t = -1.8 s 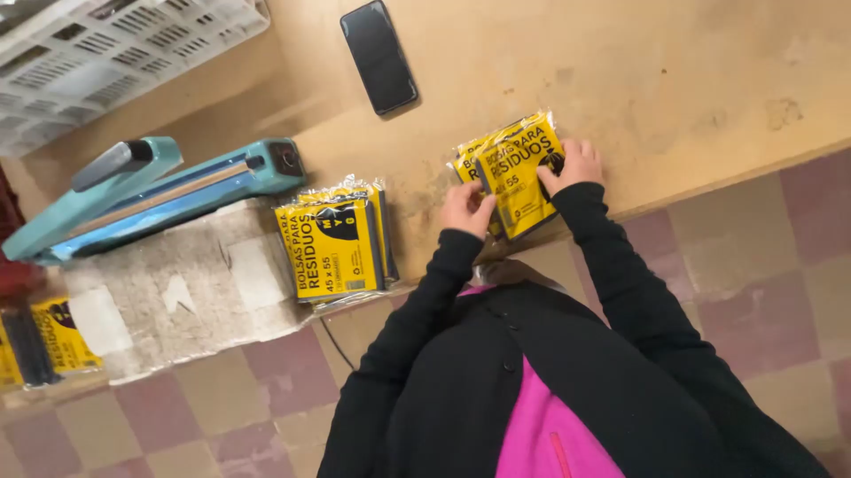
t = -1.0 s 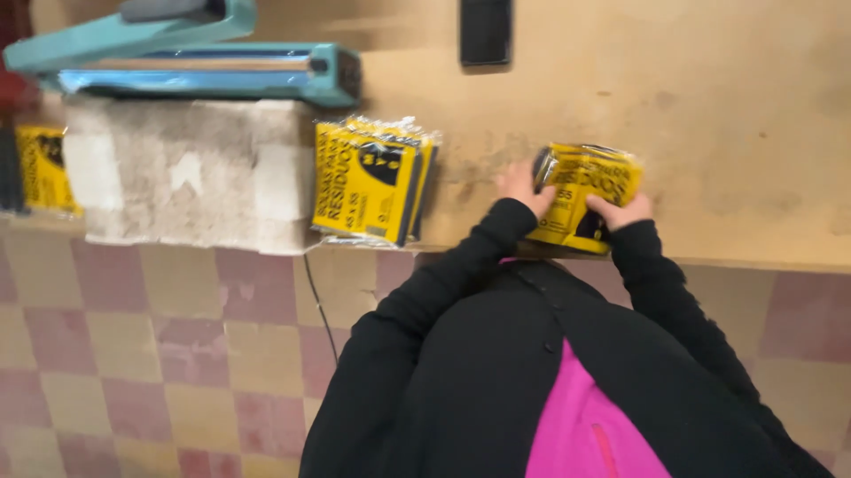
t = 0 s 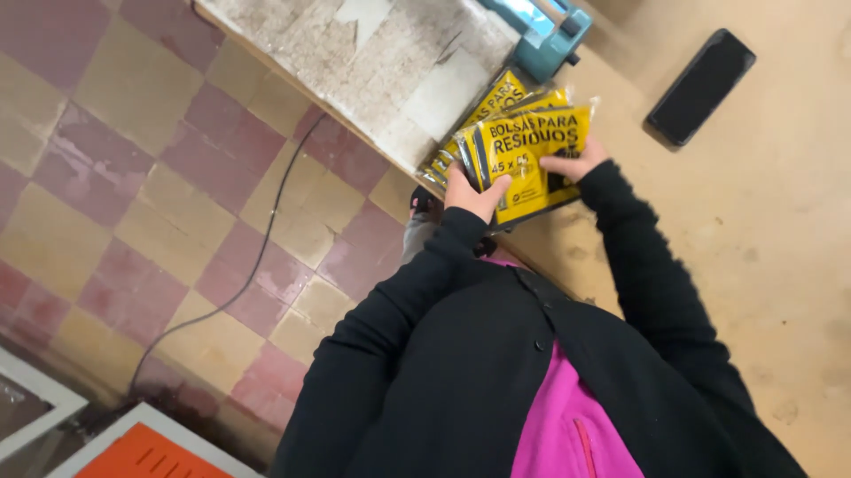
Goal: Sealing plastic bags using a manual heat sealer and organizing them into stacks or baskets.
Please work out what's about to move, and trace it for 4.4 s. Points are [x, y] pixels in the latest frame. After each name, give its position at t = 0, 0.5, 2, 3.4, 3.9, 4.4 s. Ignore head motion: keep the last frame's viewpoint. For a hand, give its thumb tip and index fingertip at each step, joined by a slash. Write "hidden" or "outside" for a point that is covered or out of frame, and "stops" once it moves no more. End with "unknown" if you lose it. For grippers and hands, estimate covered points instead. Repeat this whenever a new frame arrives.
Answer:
stack of yellow bag packs: [529, 162] [606, 228] [644, 201] [630, 204] stops
second stack of yellow bag packs: [479, 113] [479, 113] [479, 113] [480, 130] [479, 142] [476, 140]
left hand: [505, 177]/[476, 161] [534, 233]/[519, 205] [518, 211]/[505, 195] [481, 178]/[451, 161] [479, 176]/[457, 174] [478, 162]/[450, 155]
right hand: [542, 165]/[541, 142] [617, 237]/[626, 223] [658, 192]/[700, 166] [505, 152]/[521, 102] [508, 158]/[521, 111] [502, 165]/[519, 117]

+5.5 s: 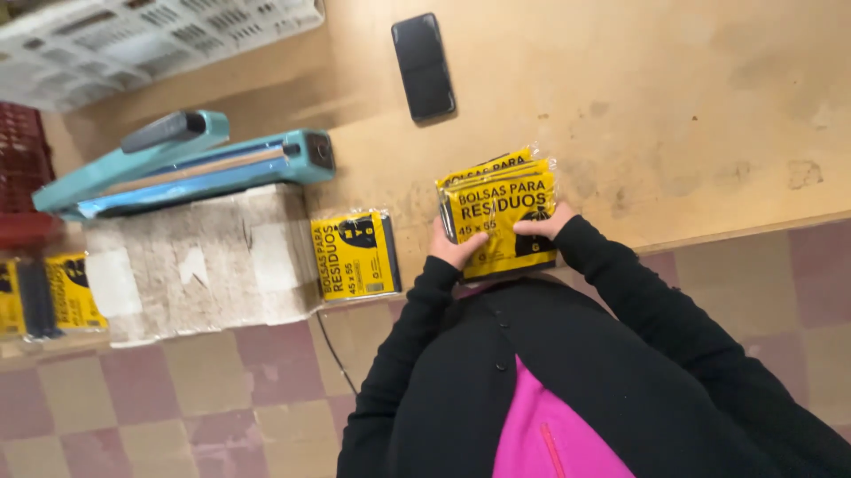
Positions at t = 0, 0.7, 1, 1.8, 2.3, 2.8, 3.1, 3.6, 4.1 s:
stack of yellow bag packs: [492, 173] [508, 215] [493, 182] outside outside outside outside hidden hidden
second stack of yellow bag packs: [503, 216] [509, 229] [491, 195] outside outside outside outside hidden hidden
yellow bag pack: [355, 255] [355, 255] [355, 255] [355, 255] [355, 255] [355, 255] [344, 290] [417, 232] [488, 223]
yellow bag pack: [76, 292] [76, 292] [76, 292] [76, 292] [76, 292] [76, 292] [76, 292] [102, 293] [165, 265]
left hand: [483, 234]/[462, 211] [451, 192]/[472, 180] [454, 192]/[471, 181] [473, 15]/[477, 28] outside/[505, 22] [430, 255]/[436, 254] [335, 313]/[337, 310] [152, 287]/[139, 289] [190, 267]/[158, 268]
right hand: [517, 228]/[518, 216] [528, 229]/[532, 176] [512, 215]/[516, 170] outside outside [441, 132]/[442, 114] [412, 293]/[392, 287] [452, 221]/[468, 194] [536, 186]/[545, 173]

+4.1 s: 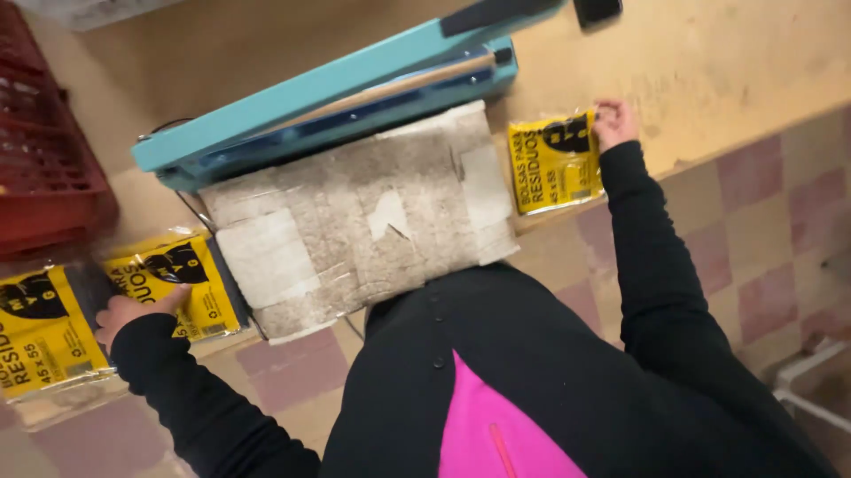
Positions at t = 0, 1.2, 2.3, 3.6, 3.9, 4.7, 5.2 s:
teal manual heat sealer: [339, 104] [339, 104] [366, 83] [370, 82] [381, 98] stops
yellow bag pack: [556, 162] [575, 132] stops
yellow bag pack: [179, 285] [365, 171] [364, 154] [360, 162] [360, 162] [548, 141] [582, 138]
yellow bag pack: hidden [195, 278] [195, 278] [142, 295] [150, 337] [287, 286] [390, 204]
left hand: [187, 290]/[124, 305] [294, 148]/[286, 150] [290, 150]/[282, 163] [123, 314]/[90, 315] [118, 363]/[88, 368] [239, 324]/[219, 317] [325, 201]/[325, 188]
right hand: [592, 119]/[600, 105] [395, 96]/[395, 100] [351, 70]/[375, 45] [336, 71]/[365, 50] [363, 33]/[369, 33] [574, 128]/[584, 108] [446, 169]/[433, 128]

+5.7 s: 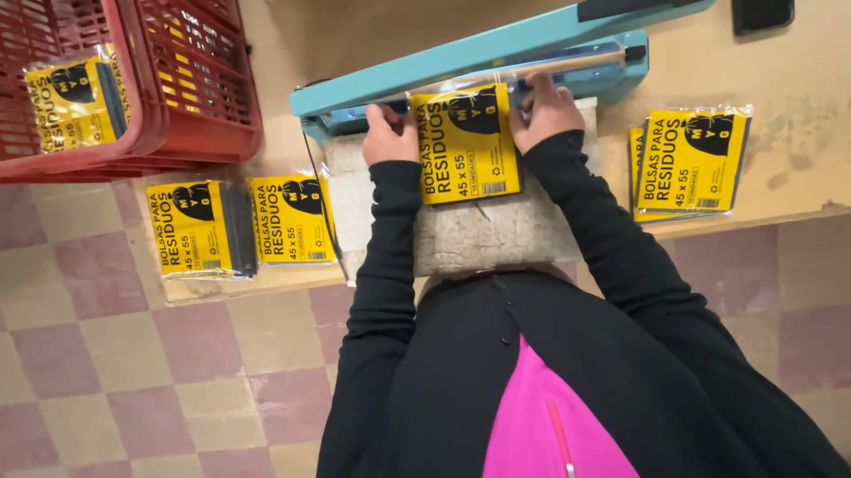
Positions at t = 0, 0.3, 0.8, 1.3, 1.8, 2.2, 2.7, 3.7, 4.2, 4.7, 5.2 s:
teal manual heat sealer: [476, 73] [483, 71] [489, 77] [486, 97] [484, 92] [478, 93] [482, 73] [482, 73] [486, 62] [514, 86] [483, 95]
yellow bag pack: [465, 143] [473, 141] [460, 149] [460, 149] [460, 149] [460, 149] [501, 144] [698, 168] stops
yellow bag pack: [293, 219] [293, 219] [293, 219] [291, 228] [290, 227] [270, 244] [332, 242] [469, 157] [474, 139] [466, 152] [466, 152]
left hand: [407, 113]/[390, 118] [414, 107]/[398, 113] [368, 141]/[358, 147] [285, 220]/[248, 216] [262, 221]/[251, 225] [234, 245]/[218, 244] [272, 252]/[258, 246] [413, 122]/[394, 120] [422, 111]/[406, 119] [352, 163]/[344, 177] [297, 221]/[258, 224]
right hand: [515, 107]/[527, 87] [474, 41]/[484, 31] [479, 64]/[495, 48] [455, 79]/[475, 67] [448, 71]/[473, 59] [473, 48]/[484, 45] [540, 125]/[556, 117] [502, 94]/[516, 87] [466, 33]/[487, 21] [490, 72]/[513, 57] [467, 82]/[489, 68]

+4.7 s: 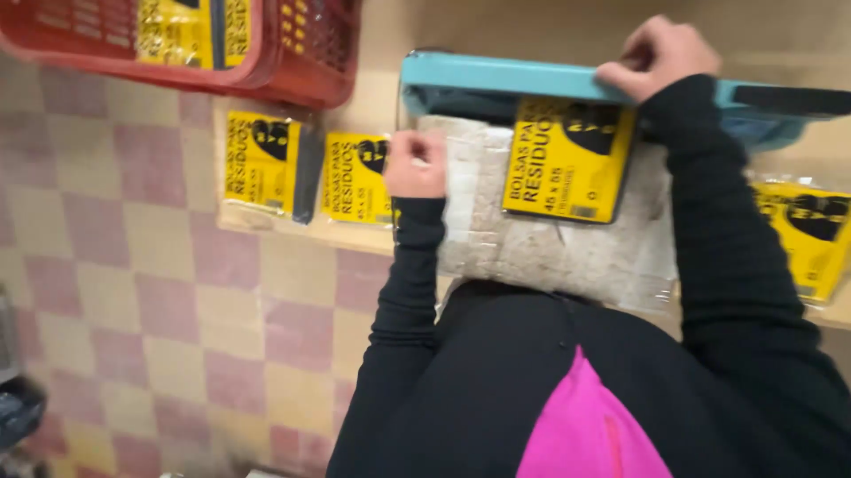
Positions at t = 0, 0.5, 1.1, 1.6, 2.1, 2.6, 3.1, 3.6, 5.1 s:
teal manual heat sealer: [618, 93] [590, 96] [621, 79] [693, 134] [693, 134] [693, 134] [650, 98] [607, 89] [602, 83]
yellow bag pack: [569, 159] [569, 159] [569, 159] [577, 162] [774, 220] [808, 244] stops
yellow bag pack: [356, 178] [346, 189] [323, 165] [362, 210] [483, 216] [546, 174] [564, 149] [564, 157] [537, 141]
yellow bag pack: hidden hidden [381, 196] [381, 196] [381, 196] [381, 196] [381, 196] [381, 196] [329, 213]
left hand: [430, 135]/[418, 148] [350, 178]/[312, 172] [302, 168]/[277, 166] [330, 217]/[302, 213] [444, 240]/[436, 226] [500, 143]/[494, 133] [511, 119]/[501, 118] [434, 156]/[421, 162] [309, 223]/[279, 220]
right hand: [600, 73]/[631, 62] [574, 77]/[603, 69] [583, 56]/[611, 51] [605, 156]/[642, 143] [805, 211]/[838, 209] [597, 134]/[620, 115] [612, 59]/[643, 50] [608, 78]/[638, 64] [578, 153]/[612, 135]

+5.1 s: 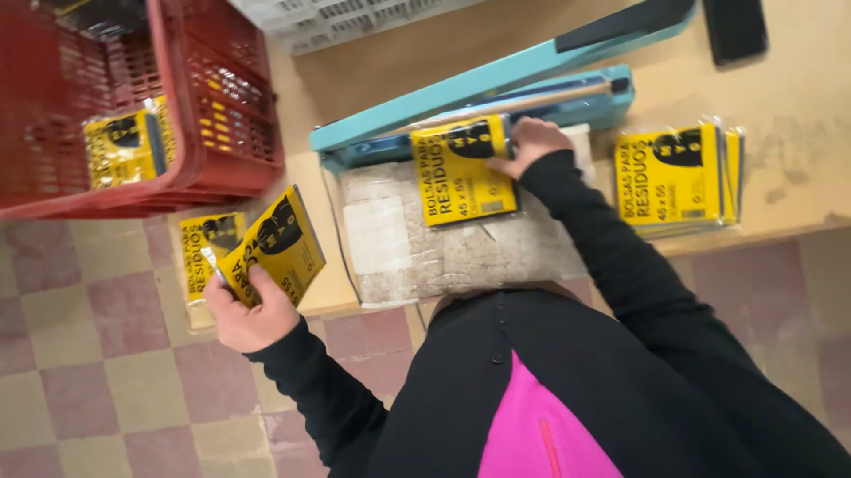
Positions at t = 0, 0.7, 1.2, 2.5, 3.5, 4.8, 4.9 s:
teal manual heat sealer: [479, 96] [479, 96] [479, 96] [475, 124] [489, 123] [474, 107] [474, 107]
yellow bag pack: [464, 170] [677, 173] [668, 170] [668, 170] [668, 170] hidden hidden
yellow bag pack: [273, 252] [415, 229] [465, 182] [474, 177] stops
yellow bag pack: [210, 252] [210, 252] [210, 252] [214, 246] [413, 225] [442, 238] [447, 227]
left hand: [256, 265]/[227, 266] [372, 240]/[368, 225] [417, 160]/[406, 161] [248, 245]/[215, 249] [435, 250]/[422, 245] [392, 206]/[391, 205] [392, 200]/[392, 201]
right hand: [488, 167]/[512, 146] [697, 173]/[729, 156] [498, 139]/[512, 128] [493, 106]/[511, 96] [475, 94]/[488, 86] [500, 217]/[497, 190] [493, 198]/[487, 184]

